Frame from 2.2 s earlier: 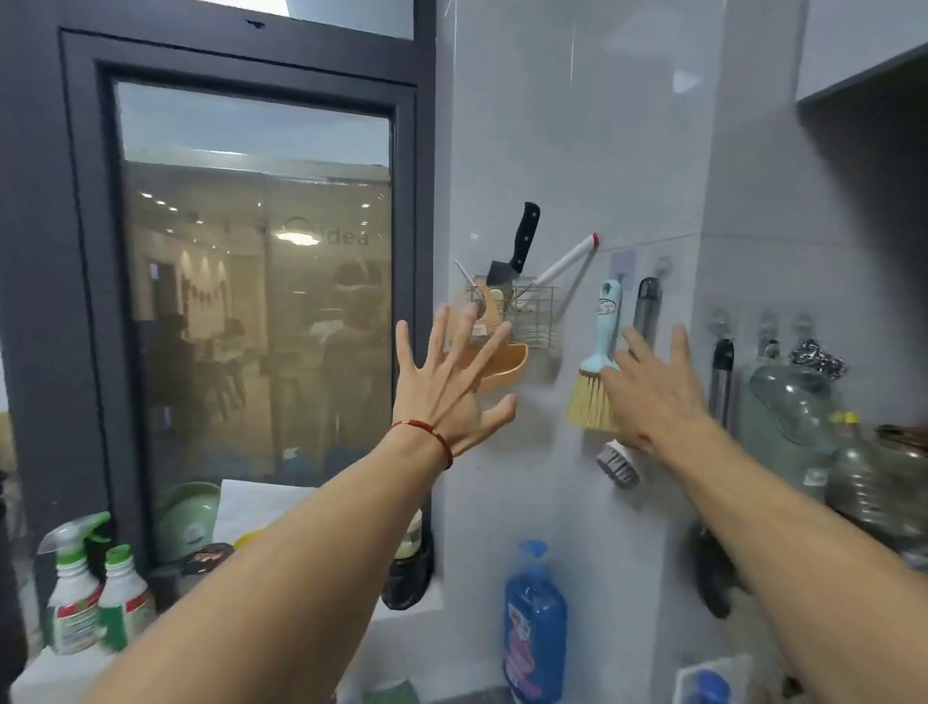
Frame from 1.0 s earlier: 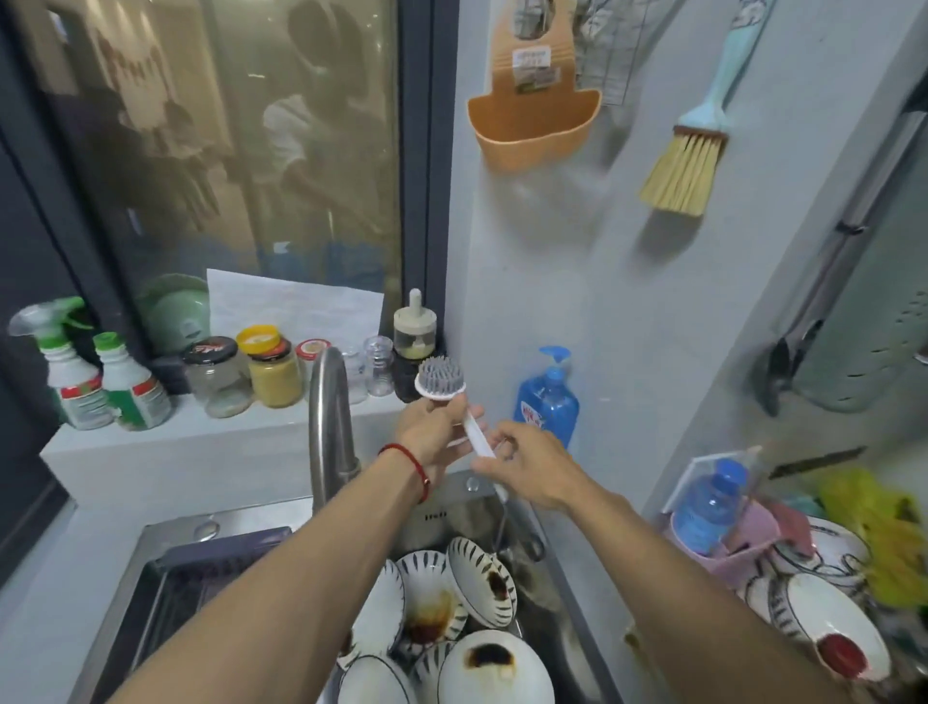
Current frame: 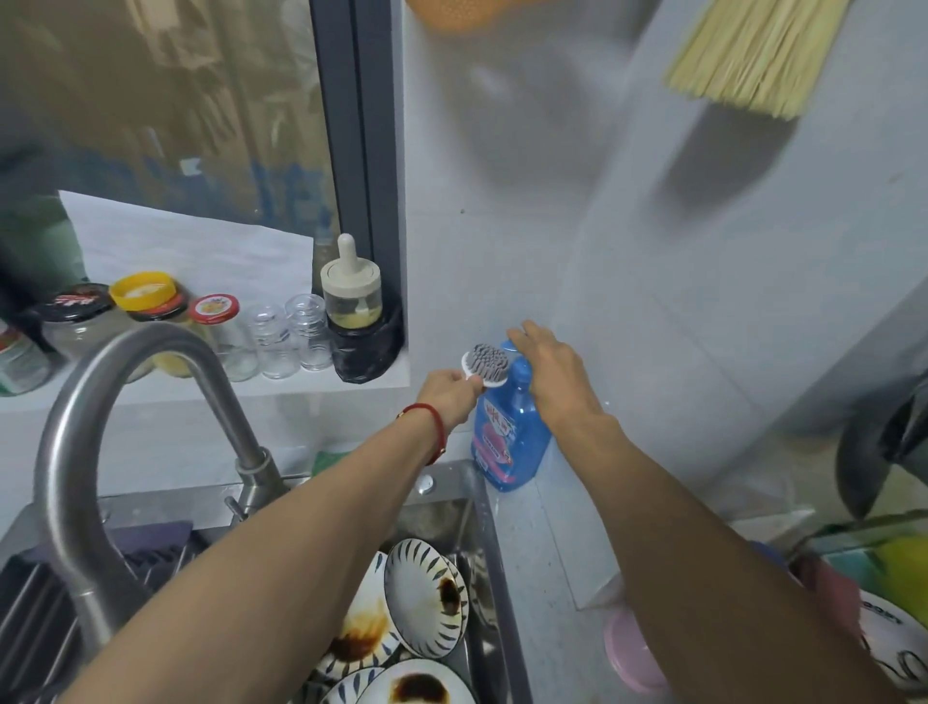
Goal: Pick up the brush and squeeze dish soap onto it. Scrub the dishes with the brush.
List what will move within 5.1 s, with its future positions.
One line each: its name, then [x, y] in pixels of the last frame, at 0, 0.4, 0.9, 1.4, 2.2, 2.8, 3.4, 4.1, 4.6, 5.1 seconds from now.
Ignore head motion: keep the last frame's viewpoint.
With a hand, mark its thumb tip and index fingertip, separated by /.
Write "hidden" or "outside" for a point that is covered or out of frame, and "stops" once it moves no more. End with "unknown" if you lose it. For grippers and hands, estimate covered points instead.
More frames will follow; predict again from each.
white long-handled dish brush: [470, 389] [472, 390] [474, 388] [471, 387] [475, 391] [471, 392] [458, 420] [408, 537] [435, 631] [459, 653]
left hand: [473, 378]/[478, 390] [476, 378]/[482, 391] [475, 377]/[481, 391] [471, 376]/[477, 390] [475, 375]/[482, 388] [473, 372]/[479, 386] [476, 376]/[482, 392] [416, 481]/[421, 492] [376, 616]/[373, 629] [380, 641]/[385, 618]
right hand: [540, 374]/[522, 327] [535, 405]/[518, 327] [542, 388]/[521, 316] [543, 386]/[522, 317] [541, 387]/[530, 311] [544, 385]/[532, 314] [539, 392]/[530, 316] [427, 549]/[425, 523] [435, 643]/[430, 639] [461, 692]/[454, 680]

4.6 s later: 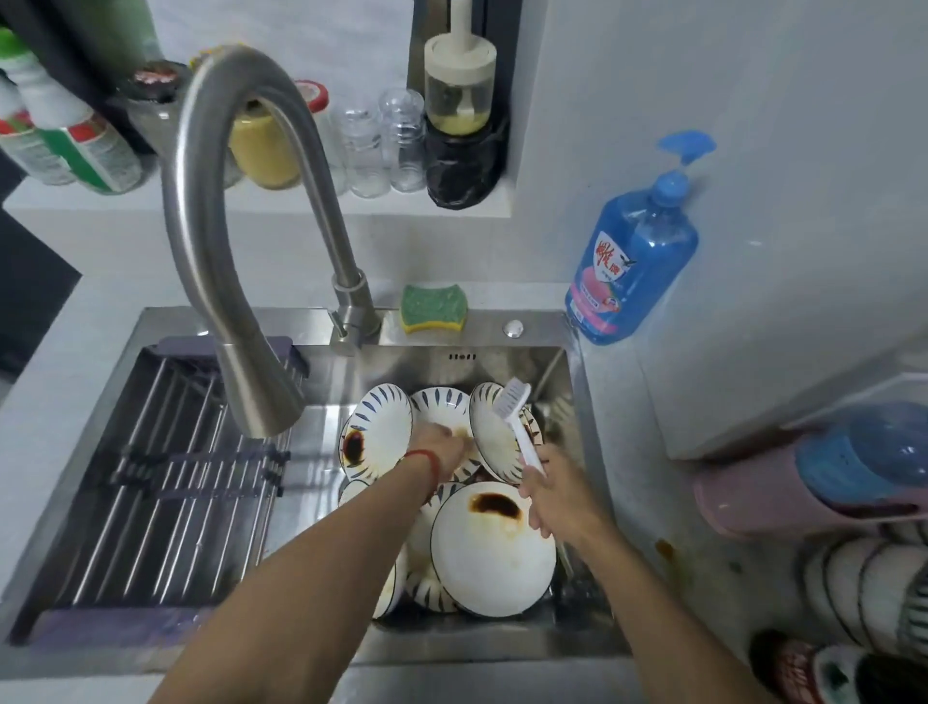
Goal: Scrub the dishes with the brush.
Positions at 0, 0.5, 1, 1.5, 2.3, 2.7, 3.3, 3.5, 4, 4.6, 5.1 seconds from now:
white long-handled dish brush: [531, 456] [548, 480] [508, 442] [442, 458] [511, 454] [462, 475] [475, 443] [465, 437] [443, 472] [518, 444] [468, 433]
small plate with blue-striped rim: [500, 433] [495, 431] [460, 446] [464, 451] [454, 443] [447, 439] [462, 466] [486, 453] [471, 442] [464, 445] [487, 451]
left hand: [466, 440]/[463, 450] [466, 463]/[469, 446] [431, 497]/[448, 436] [427, 510]/[446, 445] [423, 500]/[435, 423] [412, 504]/[433, 422] [429, 526]/[463, 460] [440, 522]/[476, 463] [426, 480]/[469, 463] [424, 499]/[446, 429] [442, 511]/[478, 455]
right hand: [528, 467]/[522, 463] [546, 510]/[539, 501] [521, 477]/[515, 447] [466, 493]/[456, 438] [531, 482]/[527, 472] [498, 518]/[472, 452] [504, 492]/[487, 427] [476, 491]/[473, 427] [481, 504]/[446, 449] [534, 488]/[525, 437] [497, 485]/[481, 419]

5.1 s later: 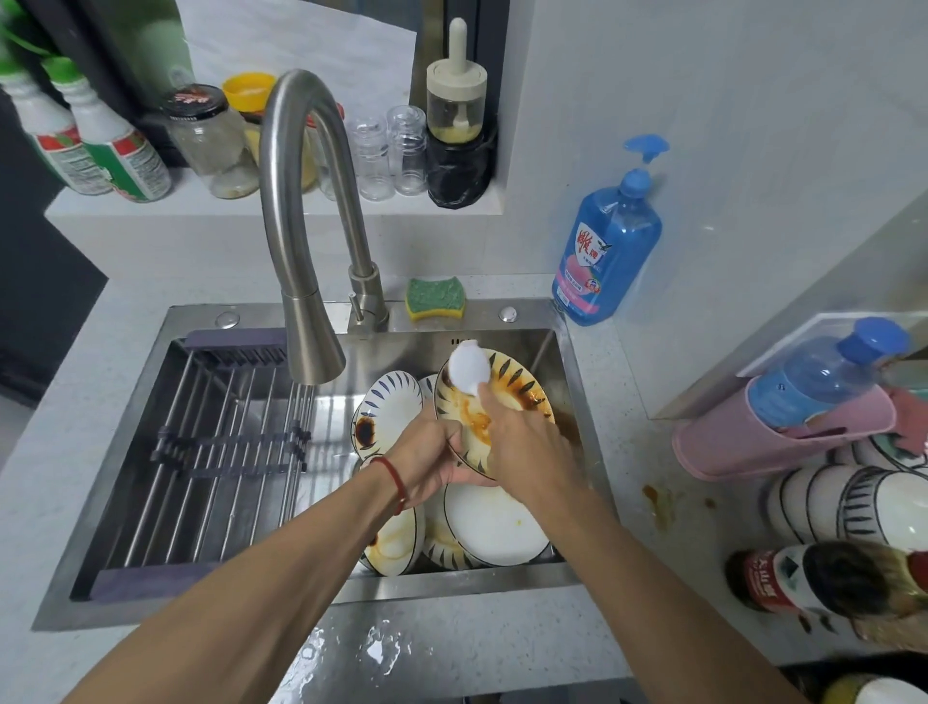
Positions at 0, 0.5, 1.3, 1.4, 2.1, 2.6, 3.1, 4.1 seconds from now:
white long-handled dish brush: [477, 390] [471, 413] [484, 438] [524, 425] [512, 462] [556, 432] [570, 399] [517, 407]
small plate with blue-striped rim: [494, 405] [497, 400] [483, 403] [479, 405] [478, 399] [466, 414] [488, 401] [464, 419]
left hand: [458, 457]/[485, 412] [460, 438]/[493, 417] [447, 453]/[465, 413] [447, 453]/[469, 402] [443, 450]/[461, 386] [416, 448]/[430, 382] [427, 367]/[462, 391] [463, 431]/[456, 393]
right hand: [504, 433]/[487, 379] [499, 449]/[473, 397] [523, 473]/[490, 422] [549, 464]/[524, 412] [544, 486]/[515, 449] [544, 457]/[545, 398] [522, 419]/[545, 395] [522, 450]/[516, 384]

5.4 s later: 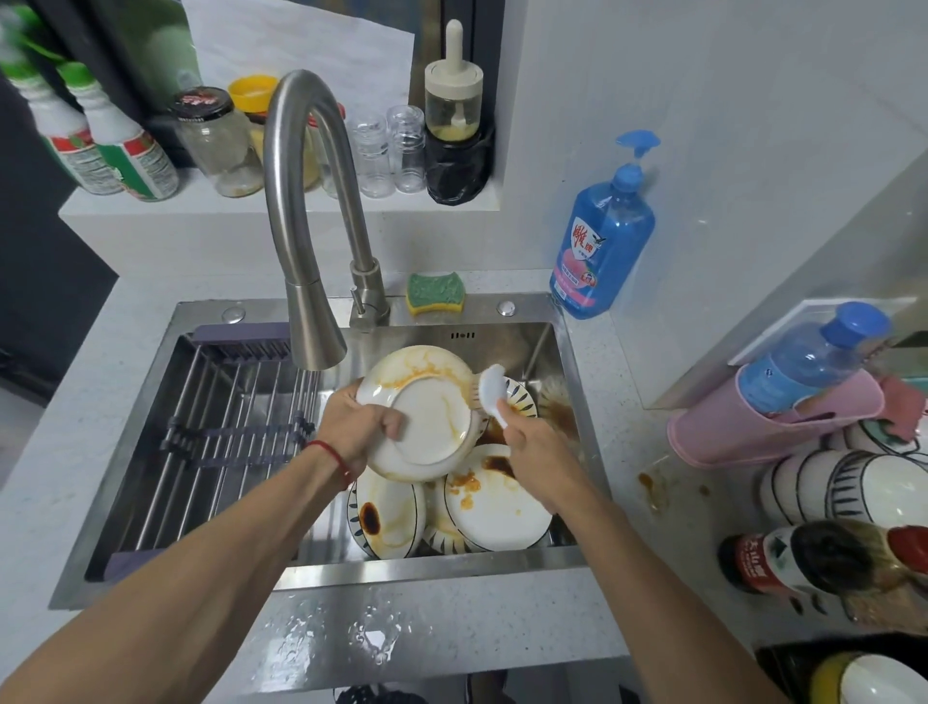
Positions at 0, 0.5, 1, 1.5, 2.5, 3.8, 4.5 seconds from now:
white long-handled dish brush: [502, 418] [502, 432] [477, 444] [450, 443] [485, 416] [473, 408] [476, 446]
small plate with blue-striped rim: [420, 412] [412, 407] [403, 404] [404, 398] [427, 409] [442, 413] [441, 405]
left hand: [399, 439]/[403, 403] [387, 435]/[386, 401] [395, 424]/[397, 399] [404, 417]/[396, 398] [429, 422]/[410, 385] [439, 420]/[434, 377] [435, 417]/[430, 370]
right hand: [515, 426]/[500, 396] [514, 439]/[498, 409] [489, 466]/[478, 420] [487, 491]/[465, 418] [508, 447]/[491, 398] [491, 446]/[479, 386] [504, 477]/[481, 421]

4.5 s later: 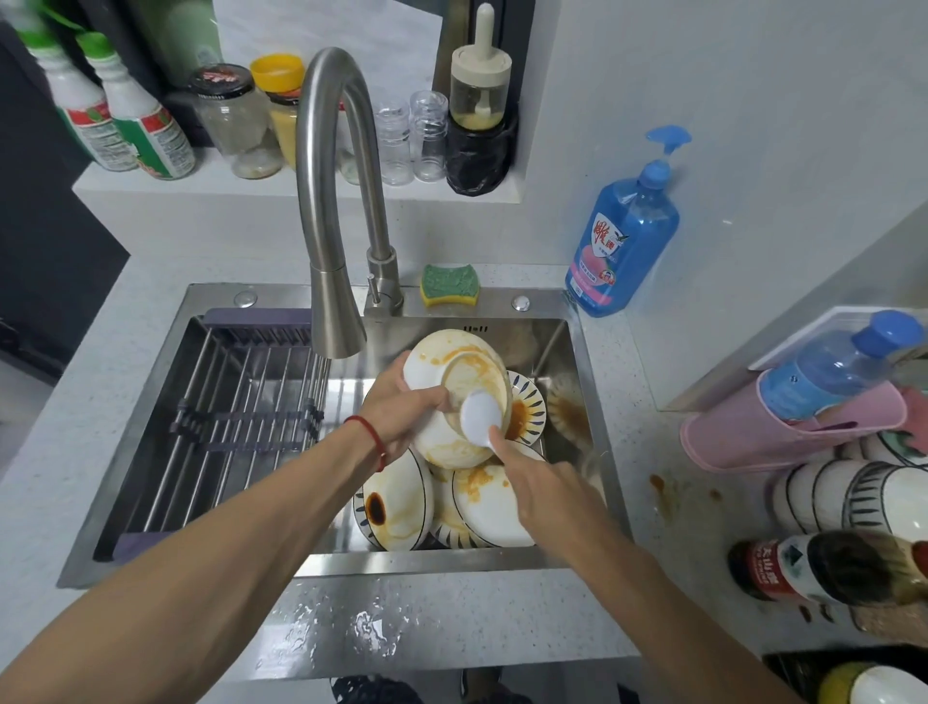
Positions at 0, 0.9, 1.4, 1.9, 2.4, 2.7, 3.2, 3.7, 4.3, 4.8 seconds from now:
white long-handled dish brush: [492, 440] [542, 423] [456, 400] [418, 409] [424, 407] [437, 413] [399, 403] [389, 401] [412, 420] [378, 436]
small plate with blue-striped rim: [457, 398] [464, 410] [436, 414] [415, 423] [391, 426] [367, 423] [346, 423] [356, 430] [330, 423] [225, 398]
left hand: [451, 410]/[446, 362] [458, 431]/[445, 384] [434, 430]/[439, 386] [410, 438]/[417, 391] [381, 447]/[390, 399] [342, 455]/[355, 412] [330, 451]/[336, 411] [355, 447]/[368, 399] [311, 451]/[318, 391] [210, 417]/[193, 375]
right hand: [518, 473]/[497, 415] [523, 414]/[522, 397] [483, 433]/[460, 377] [452, 445]/[423, 385] [443, 420]/[421, 373] [443, 419]/[426, 382] [412, 413]/[393, 367] [415, 438]/[386, 378] [415, 420]/[396, 382] [369, 440]/[361, 402]

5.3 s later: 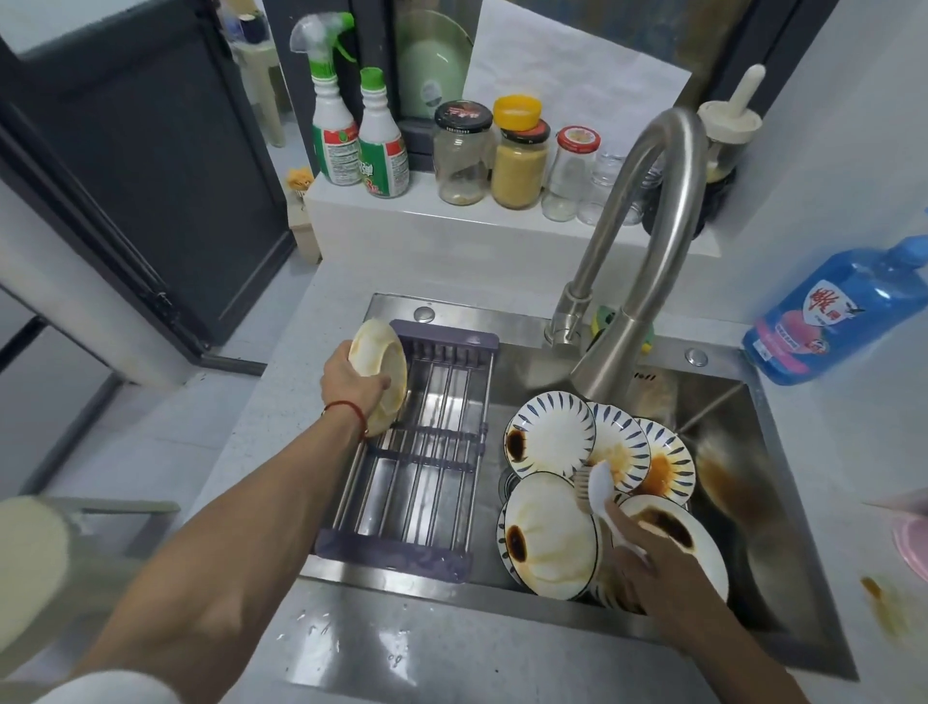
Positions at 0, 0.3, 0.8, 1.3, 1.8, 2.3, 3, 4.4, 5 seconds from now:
white long-handled dish brush: [622, 538] [613, 539] [634, 536] [674, 538] [722, 528] [697, 495] [614, 472] [657, 514] [686, 510]
white plate with thin black rim: [551, 534] [551, 534] [551, 534] [553, 546] [553, 506] [605, 472] [628, 464] [633, 480] [637, 477]
left hand: [389, 378]/[365, 353] [381, 378]/[349, 354] [383, 387]/[345, 338] [569, 526]/[594, 514] [539, 453]/[548, 448] [582, 518]/[574, 485] [605, 518]/[605, 470] [601, 528]/[613, 452] [610, 525]/[609, 445]
right hand: [616, 545]/[599, 507] [610, 546]/[598, 507] [628, 542]/[614, 497] [669, 543]/[652, 504] [719, 532]/[701, 492] [729, 513]/[701, 467] [652, 502]/[620, 446] [691, 534]/[662, 486] [704, 532]/[685, 478]

